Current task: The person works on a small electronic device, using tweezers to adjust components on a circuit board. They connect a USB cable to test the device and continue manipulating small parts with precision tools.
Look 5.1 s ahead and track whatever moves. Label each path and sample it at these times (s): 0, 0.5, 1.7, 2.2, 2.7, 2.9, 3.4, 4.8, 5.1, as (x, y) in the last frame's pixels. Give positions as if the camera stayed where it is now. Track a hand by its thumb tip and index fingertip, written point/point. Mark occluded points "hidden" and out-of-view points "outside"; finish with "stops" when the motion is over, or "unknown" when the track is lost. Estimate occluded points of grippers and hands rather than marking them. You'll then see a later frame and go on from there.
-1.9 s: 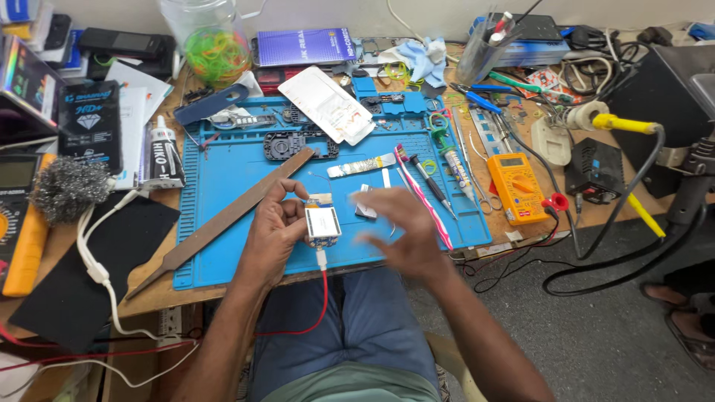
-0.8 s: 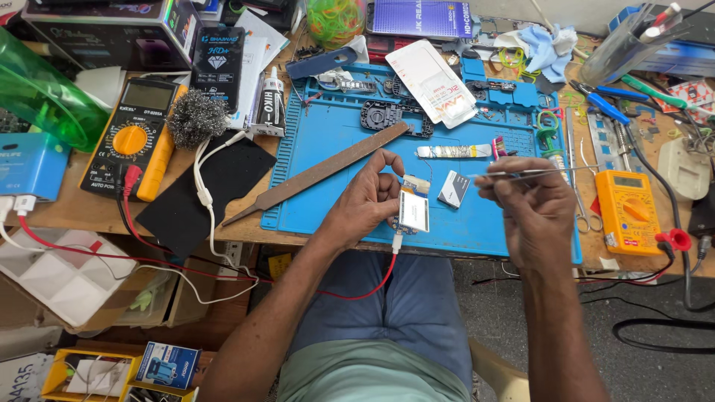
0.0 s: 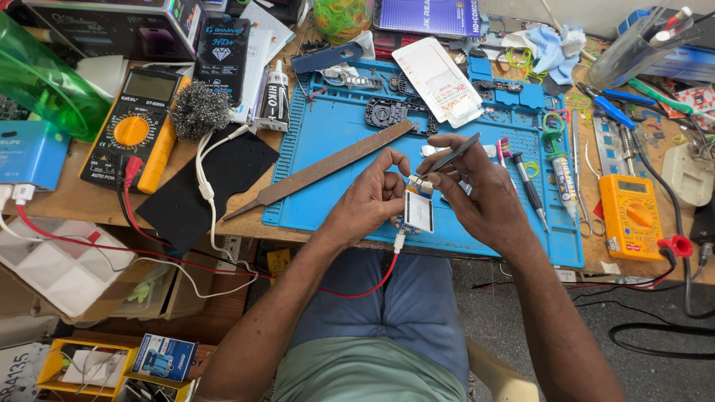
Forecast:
metal tweezers: (450, 156) (445, 158) (444, 151) (444, 150) (442, 149) stops
right hand: (433, 178)/(436, 139) (430, 179)/(432, 151) (426, 174)/(426, 157) (428, 173)/(429, 154) stops

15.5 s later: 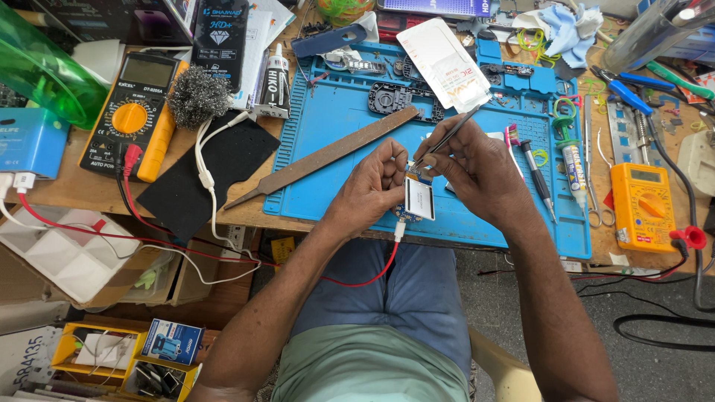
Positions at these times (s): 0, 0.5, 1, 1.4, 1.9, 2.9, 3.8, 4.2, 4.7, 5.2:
blue phone circuit board: (412, 194) (415, 191) (415, 202) (411, 188) (353, 131) (403, 159) (402, 125) (415, 166) stops
small LCD screen: (419, 198) (420, 199) (428, 165) (411, 151) (331, 94) (376, 131) (384, 170) (337, 202) (324, 229) (401, 226)
metal tweezers: (449, 133) (482, 152) (485, 156) stops
red USB cable: (223, 259) (223, 259) (223, 259) (223, 259) (221, 255) (203, 257) stops
white and pink screen packaging: (444, 65) (444, 65) (444, 65) (444, 65) (444, 65) (444, 65) (444, 65) (444, 65) (449, 56) (395, 175)
left hand: (413, 189)/(402, 172) (412, 189)/(403, 172) (415, 194)/(403, 171) (409, 183)/(395, 162) (361, 130)/(337, 121) (377, 152)/(362, 120) (387, 185)/(380, 152) (299, 189)/(345, 198) (295, 206)/(325, 223) (384, 201)/(406, 200)
right hand: (433, 156)/(436, 138) (489, 169)/(499, 138) (439, 168)/(446, 136) (444, 195)/(439, 187) (375, 255)/(383, 272) (399, 169)/(409, 145) (439, 141)/(440, 135) (443, 128)/(465, 105) (453, 90)/(480, 39) (415, 257)/(424, 190)

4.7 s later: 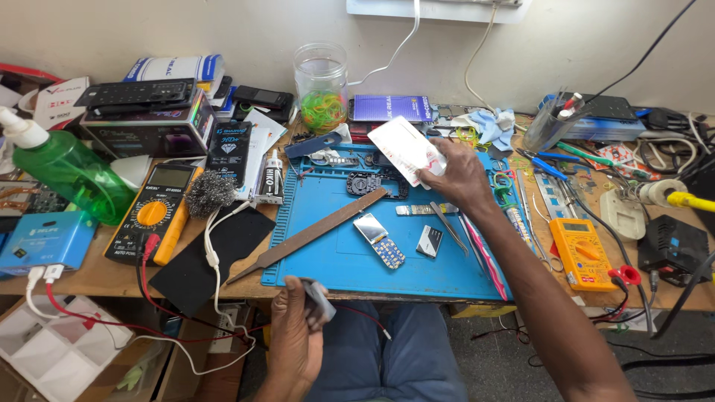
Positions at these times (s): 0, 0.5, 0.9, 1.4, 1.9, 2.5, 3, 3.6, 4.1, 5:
small LCD screen: (316, 299) (385, 289) (417, 286) (455, 283) (465, 274) (458, 277) (418, 270) (421, 280) (434, 277) (423, 153)
white and pink screen packaging: (407, 150) (372, 241) (374, 252) (377, 252) (383, 254) (388, 258) (388, 268) (400, 269) (416, 280) (434, 147)
left hand: (289, 279)/(317, 293) (367, 267)/(387, 265) (381, 285)/(387, 265) (396, 293)/(382, 252) (401, 304)/(388, 257) (409, 308)/(395, 260) (415, 307)/(392, 261) (429, 312)/(403, 263) (365, 290)/(400, 277) (368, 344)/(370, 299)
right hand: (415, 173)/(430, 135) (399, 314)/(397, 252) (438, 276)/(443, 265) (463, 285)/(475, 263) (473, 276)/(486, 254) (468, 280)/(478, 257) (445, 288)/(447, 275) (442, 290)/(471, 254) (442, 280)/(455, 245) (443, 135)/(478, 109)

